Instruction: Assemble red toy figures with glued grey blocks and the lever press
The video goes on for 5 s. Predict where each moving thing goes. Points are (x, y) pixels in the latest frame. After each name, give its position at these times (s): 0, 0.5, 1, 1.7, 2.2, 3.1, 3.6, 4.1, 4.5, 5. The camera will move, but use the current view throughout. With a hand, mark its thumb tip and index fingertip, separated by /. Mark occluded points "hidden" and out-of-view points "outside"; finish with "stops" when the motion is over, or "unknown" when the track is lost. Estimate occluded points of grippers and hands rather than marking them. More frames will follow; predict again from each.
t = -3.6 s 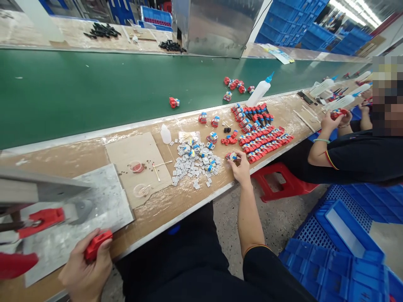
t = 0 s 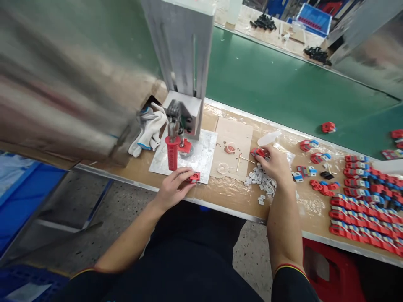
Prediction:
red toy figure body: (193, 177) (193, 180) (195, 176) (195, 176) (196, 172) (196, 172) (196, 172) (196, 172) (196, 172) (194, 186)
red toy figure with blue and grey details: (259, 154) (259, 153) (257, 153) (267, 150) (246, 207) (167, 235) (37, 84) outside hidden hidden
left hand: (192, 181)/(195, 174) (191, 180)/(192, 178) (195, 177)/(198, 175) (196, 178)/(199, 171) (200, 188)/(203, 180) (157, 242)/(156, 228) (60, 98)/(45, 90) outside (157, 204)/(161, 200) (197, 192)/(193, 183)
right hand: (257, 156)/(257, 149) (257, 156)/(256, 148) (253, 154)/(255, 150) (266, 153)/(265, 147) (256, 205)/(252, 203) (183, 229)/(184, 233) (159, 242)/(160, 245) (171, 240)/(169, 245) (219, 212)/(215, 216) (268, 209)/(264, 206)

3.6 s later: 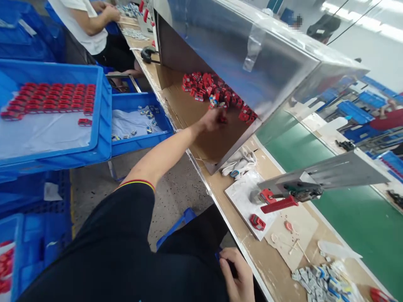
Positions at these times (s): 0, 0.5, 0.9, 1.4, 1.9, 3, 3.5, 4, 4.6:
red toy figure body: (257, 222) (257, 222) (257, 222) (257, 233) (274, 256) (271, 235) stops
red toy figure with blue and grey details: (221, 116) (226, 108) hidden hidden hidden hidden hidden hidden hidden
wooden glue swab: (279, 245) (279, 245) (279, 245) (279, 245) (279, 245) (286, 251) (281, 244) (281, 252) (278, 249)
left hand: (223, 125)/(222, 120) (230, 106)/(225, 108) (233, 224)/(239, 224) (255, 241)/(260, 231) (270, 262)/(274, 257) (268, 240)/(277, 232) (269, 241)/(276, 232) (270, 244)/(279, 233) (271, 244)/(280, 235)
right hand: (222, 258)/(218, 262) (231, 266)/(225, 269) (283, 281)/(278, 283) outside (296, 259)/(299, 252) (296, 257)/(294, 248) (289, 240)/(286, 242) (295, 252)/(302, 256) (288, 248)/(293, 251)

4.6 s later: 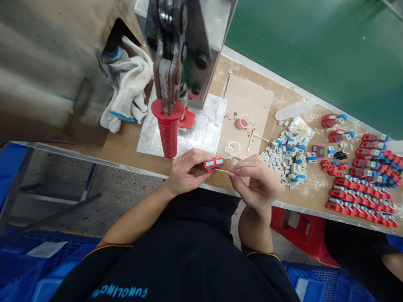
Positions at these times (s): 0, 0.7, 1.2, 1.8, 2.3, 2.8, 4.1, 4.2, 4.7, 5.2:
red toy figure body: (213, 164) (215, 165) (223, 178) (222, 193) (238, 203) (223, 217) (229, 219) (229, 222) (237, 235) (229, 222)
wooden glue swab: (224, 171) (238, 156) (241, 154) stops
small grey block: hidden hidden (269, 180) (269, 183) (246, 202) (228, 210) (226, 218) (227, 220) (230, 230) (224, 217)
left hand: (216, 170)/(217, 159) (212, 168)/(215, 159) (216, 180)/(219, 171) (217, 196)/(213, 183) (231, 208)/(232, 189) (227, 224)/(231, 205) (228, 223)/(237, 208) (228, 224)/(238, 211) (229, 234)/(238, 221) (226, 220)/(230, 207)
right hand: (227, 170)/(228, 176) (251, 155)/(256, 146) (268, 180)/(263, 178) (269, 182)/(266, 181) (261, 209)/(259, 209) (230, 217)/(222, 223) (227, 217)/(221, 226) (229, 220)/(223, 227) (230, 230)/(233, 232) (222, 222)/(222, 221)

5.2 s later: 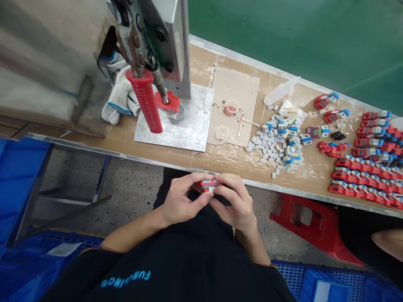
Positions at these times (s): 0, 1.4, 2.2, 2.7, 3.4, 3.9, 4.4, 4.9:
red toy figure body: (210, 185) (217, 191) (222, 188) (203, 177) (204, 178) (205, 178) (207, 173) (196, 155)
small grey block: (211, 190) (218, 192) (222, 183) (201, 174) (202, 173) (199, 182) hidden hidden
left hand: (213, 192)/(216, 180) (215, 193)/(216, 197) (212, 188)/(219, 194) (203, 175)/(202, 182) (200, 180)/(203, 183) (202, 173)/(197, 173) (207, 182)/(204, 170) (197, 163)/(200, 155)
right hand: (210, 195)/(210, 194) (214, 200)/(216, 190) (211, 196)/(220, 186) (189, 182)/(197, 177) (190, 182)/(198, 177) (268, 187)/(256, 186) (280, 166)/(270, 168) (231, 137)/(228, 140)

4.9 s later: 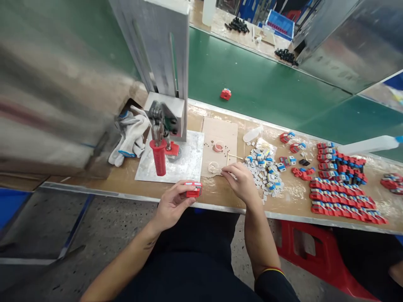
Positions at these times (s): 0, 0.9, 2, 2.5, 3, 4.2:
red toy figure body: (193, 190) (191, 176) (193, 180) (200, 191) stops
wooden glue swab: (220, 170) (215, 167) (219, 165) (212, 189) (210, 188) (215, 188)
left hand: (194, 197)/(196, 189) (195, 183)/(195, 175) (200, 188)/(195, 176) (209, 203)/(203, 186) stops
right hand: (221, 171)/(219, 173) (213, 165)/(211, 168) (226, 165)/(227, 169) (221, 189)/(226, 195) (216, 188)/(221, 193) (225, 187)/(230, 191)

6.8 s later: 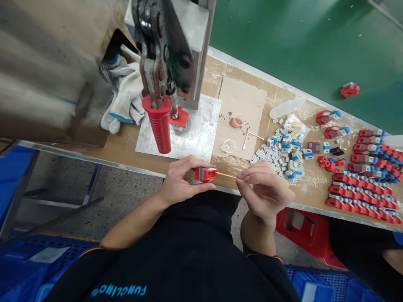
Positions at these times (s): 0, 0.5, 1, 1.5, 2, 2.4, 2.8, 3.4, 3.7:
red toy figure body: (206, 174) (205, 173) (205, 174) (206, 175) (199, 167) (191, 167) (216, 177) (214, 180) (216, 183)
wooden glue swab: (227, 175) (237, 175) (225, 177) (226, 175) (238, 150) stops
left hand: (219, 189)/(213, 169) (217, 187)/(211, 168) (218, 188)/(213, 168) (218, 188)/(213, 170) (207, 179)/(200, 162) (199, 176)/(191, 160) (223, 187)/(216, 170) (221, 190)/(214, 172) (222, 197)/(217, 175)
right hand: (235, 176)/(240, 184) (246, 177)/(252, 186) (234, 177)/(237, 186) (232, 176)/(237, 185) (248, 153)/(249, 156) (284, 161)/(286, 156) (273, 189)/(270, 187) (287, 175)/(290, 173) (288, 175)/(295, 171)

